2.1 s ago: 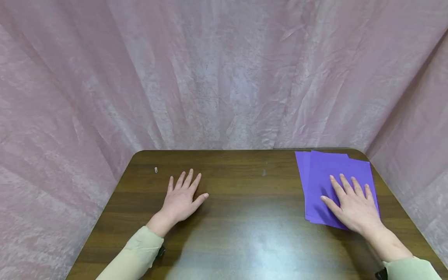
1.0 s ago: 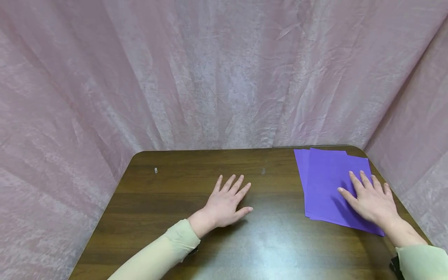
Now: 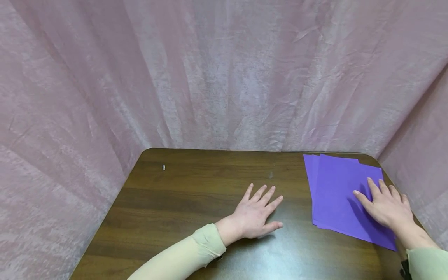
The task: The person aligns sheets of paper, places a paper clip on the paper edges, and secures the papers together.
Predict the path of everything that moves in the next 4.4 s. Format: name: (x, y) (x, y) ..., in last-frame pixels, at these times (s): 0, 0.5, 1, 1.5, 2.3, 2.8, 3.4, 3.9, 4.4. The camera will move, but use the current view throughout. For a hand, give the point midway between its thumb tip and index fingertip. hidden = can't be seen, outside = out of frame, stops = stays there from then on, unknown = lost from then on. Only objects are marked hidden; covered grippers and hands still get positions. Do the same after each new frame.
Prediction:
stack of purple paper sheets: (348, 198) (348, 198) (348, 198) (348, 198) (346, 199) (344, 199) (340, 199) (333, 198) (329, 198)
left hand: (280, 209) (292, 214) unknown

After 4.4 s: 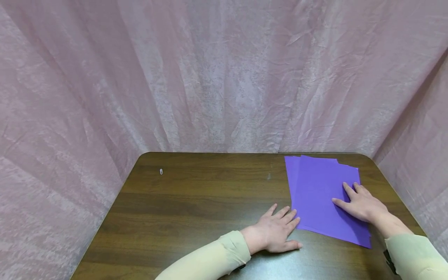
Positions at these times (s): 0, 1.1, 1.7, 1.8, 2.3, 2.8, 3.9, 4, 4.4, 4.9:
stack of purple paper sheets: (326, 198) (314, 201) (309, 200) (308, 201) (302, 201) (296, 202) (272, 206) (269, 206) (261, 206) (254, 203)
left hand: (299, 230) (284, 234) (283, 229) (284, 229) (279, 231) (273, 232) (249, 237) (246, 237) (238, 237) (230, 233)

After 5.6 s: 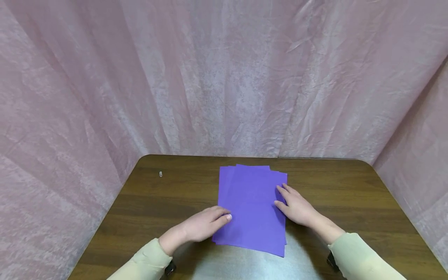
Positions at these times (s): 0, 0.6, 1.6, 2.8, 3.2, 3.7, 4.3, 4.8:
left hand: (228, 214) (209, 186) (204, 188) (209, 188) unknown
right hand: (274, 193) (290, 186) (296, 190) (291, 192) (291, 192) (288, 195) (286, 195) (274, 200)

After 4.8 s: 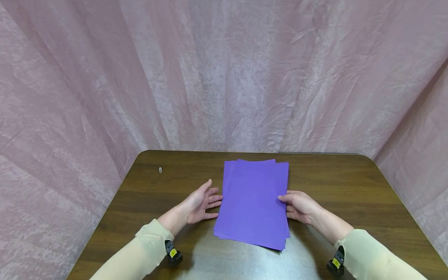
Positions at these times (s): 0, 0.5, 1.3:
left hand: (213, 185) (214, 186) (225, 193)

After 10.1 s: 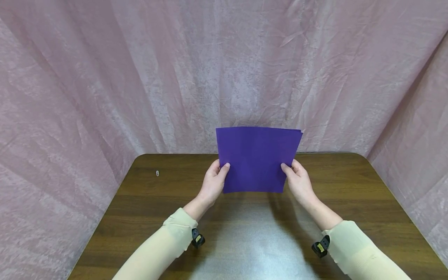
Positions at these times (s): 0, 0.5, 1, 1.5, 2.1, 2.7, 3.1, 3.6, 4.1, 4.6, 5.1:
stack of purple paper sheets: (257, 159) (257, 159) (258, 159) (259, 160) (259, 160) (259, 158) (258, 158) (259, 158) (259, 159) (257, 163) (255, 173)
right hand: (278, 161) (278, 162) (279, 163) (277, 164) (277, 165) (276, 163) (275, 163) (275, 163) (276, 163) (275, 165) (275, 173)

